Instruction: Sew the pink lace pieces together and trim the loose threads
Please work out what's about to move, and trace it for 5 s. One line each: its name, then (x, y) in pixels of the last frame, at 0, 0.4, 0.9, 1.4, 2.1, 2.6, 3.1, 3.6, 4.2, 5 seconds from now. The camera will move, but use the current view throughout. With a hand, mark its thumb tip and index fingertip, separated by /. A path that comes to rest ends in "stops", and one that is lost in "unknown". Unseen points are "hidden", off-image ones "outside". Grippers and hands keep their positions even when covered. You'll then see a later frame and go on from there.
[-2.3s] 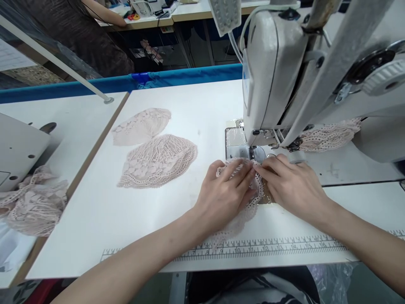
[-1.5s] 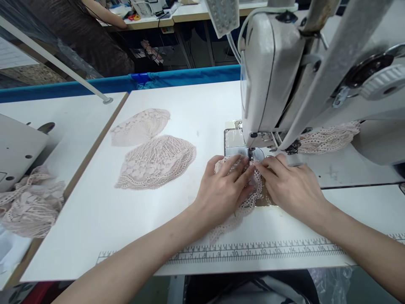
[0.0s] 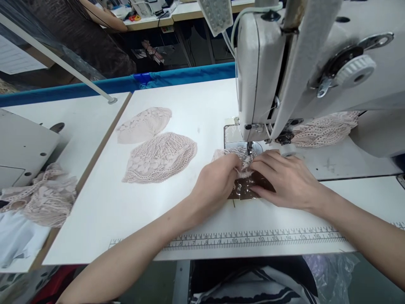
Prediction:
pink lace piece: (242, 166) (244, 160) (247, 161) (239, 162) (236, 157) (230, 151) (230, 149) (230, 147) (230, 145) (232, 150)
left hand: (228, 169)/(237, 177) (249, 169)/(249, 157) (250, 161)/(242, 174) (245, 182)/(251, 175) (243, 174)/(252, 165) (246, 178)/(253, 166) (246, 179)/(251, 168) (246, 178)/(252, 164) (247, 174)/(251, 159) (233, 159)/(233, 152)
right hand: (256, 179)/(254, 171) (262, 158)/(258, 159) (260, 160)/(255, 161) (263, 172)/(258, 176) (264, 167)/(256, 169) (263, 167)/(255, 167) (256, 169)/(254, 163) (257, 168)/(254, 160) (258, 164)/(254, 157) (248, 178)/(243, 167)

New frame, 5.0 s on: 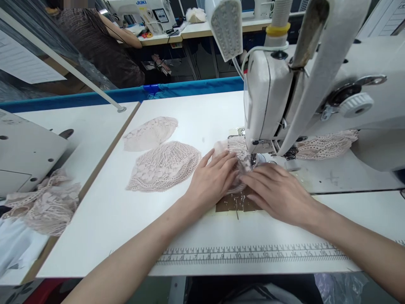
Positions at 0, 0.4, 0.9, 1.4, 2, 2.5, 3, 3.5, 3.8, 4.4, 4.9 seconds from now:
pink lace piece: (237, 160) (248, 184) (264, 173) (263, 174) (264, 173) (267, 172) (265, 170) (265, 167) (265, 168) (264, 164) (265, 162)
left hand: (237, 170)/(237, 162) (237, 174)/(249, 167) (240, 174)/(251, 166) (244, 180)/(256, 173) (243, 183)/(256, 174) (246, 181)/(255, 172) (253, 181)/(256, 178) (251, 178)/(255, 175) (255, 189)/(257, 176) (254, 194)/(257, 180) (255, 193)/(257, 179)
right hand: (252, 189)/(248, 178) (257, 192)/(248, 186) (256, 191)/(258, 190) (264, 177)/(260, 158) (264, 175)/(260, 162) (263, 186)/(260, 174) (269, 176)/(263, 170) (270, 179)/(260, 175) (270, 181)/(260, 181) (267, 182)/(261, 187) (267, 182)/(261, 186)

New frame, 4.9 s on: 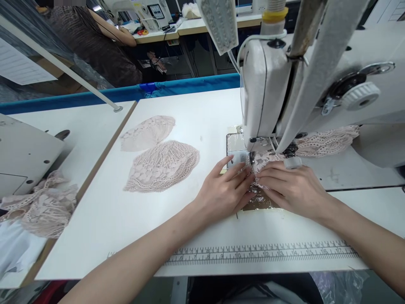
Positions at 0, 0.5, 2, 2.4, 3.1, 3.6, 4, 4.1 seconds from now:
pink lace piece: (265, 160) (263, 159) (264, 157) (265, 154) (261, 160) (257, 205) (208, 241) (196, 249)
left hand: (255, 192)/(256, 177) (255, 188)/(255, 173) (252, 180)/(252, 166) (252, 176)/(252, 162) (251, 176)/(251, 161) (251, 190)/(255, 185) (240, 203)/(241, 200) (235, 228)/(236, 210)
right hand: (266, 180)/(260, 184) (265, 176)/(259, 177) (261, 177)/(256, 169) (261, 174)/(256, 166) (269, 169)/(262, 155) (271, 189)/(276, 200) (263, 225)/(238, 193) (245, 221)/(231, 197)

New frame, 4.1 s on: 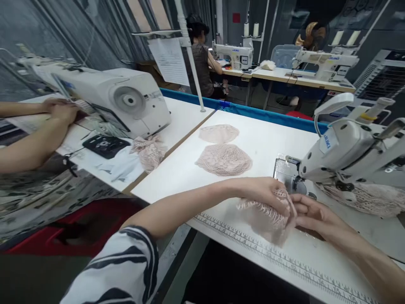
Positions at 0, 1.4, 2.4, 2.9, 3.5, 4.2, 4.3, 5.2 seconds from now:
pink lace piece: (268, 213) (225, 132) (225, 158) stops
pink lace piece: hidden hidden hidden (379, 194) (358, 191) (309, 228) (308, 231) (302, 223)
left hand: (290, 216)/(286, 208) (214, 125)/(212, 125) (216, 173)/(213, 177) (258, 183)/(256, 182) (294, 192)/(291, 195) (296, 209)/(286, 207) (299, 209)/(288, 208) (292, 195)/(289, 198)
right hand: (296, 217)/(279, 200) (247, 144)/(248, 146) (250, 174)/(238, 166) (339, 201)/(319, 195) (358, 181)/(360, 185) (277, 238)/(279, 244) (284, 236)/(283, 238) (300, 202)/(297, 200)

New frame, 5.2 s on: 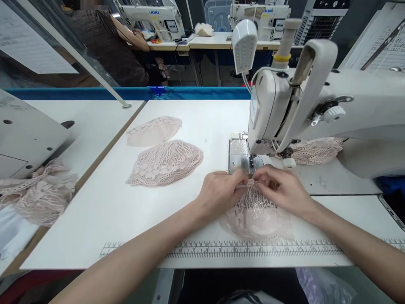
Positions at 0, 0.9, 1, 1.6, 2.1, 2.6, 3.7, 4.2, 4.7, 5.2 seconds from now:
pink lace piece: (256, 211) (256, 212) (256, 212) (251, 212) (264, 209) (269, 210) (263, 196) (262, 193) (262, 186) (259, 171)
left hand: (245, 181)/(242, 185) (241, 184)/(241, 189) (244, 184)/(241, 189) (245, 191)/(254, 189) (250, 188)/(248, 180) (253, 196)/(257, 185) (253, 186)/(257, 175) (252, 183)/(256, 173) (250, 182)/(255, 169) (244, 176)/(243, 180)
right hand: (255, 184)/(252, 183) (258, 188)/(253, 186) (258, 189)/(252, 187) (262, 207)/(261, 218) (257, 178)/(254, 180) (264, 176)/(260, 169) (266, 177)/(260, 169) (266, 175)/(261, 167) (267, 174)/(263, 165) (272, 177)/(271, 184)

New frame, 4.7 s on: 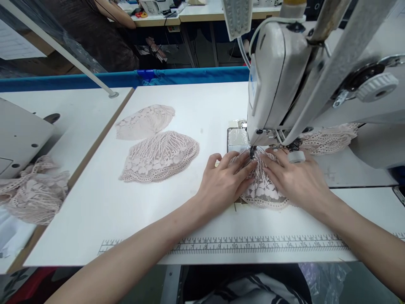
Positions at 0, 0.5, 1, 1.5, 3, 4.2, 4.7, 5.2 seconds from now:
pink lace piece: (263, 181) (259, 165) (262, 159) (260, 166) (263, 167) (262, 170) (262, 170) hidden
pink lace and mesh piece: hidden hidden hidden hidden hidden (244, 186) (172, 103) (158, 115)
left hand: (250, 177)/(255, 163) (243, 172)/(242, 175) (254, 167)/(244, 179) (249, 187)/(259, 178) (271, 203)/(279, 191) (181, 208)/(217, 201) (149, 78)/(145, 77) (160, 122)/(168, 117)
right hand: (270, 168)/(265, 157) (275, 172)/(274, 179) (276, 161)/(271, 165) (268, 181)/(264, 185) outside (260, 261)/(242, 232) unknown

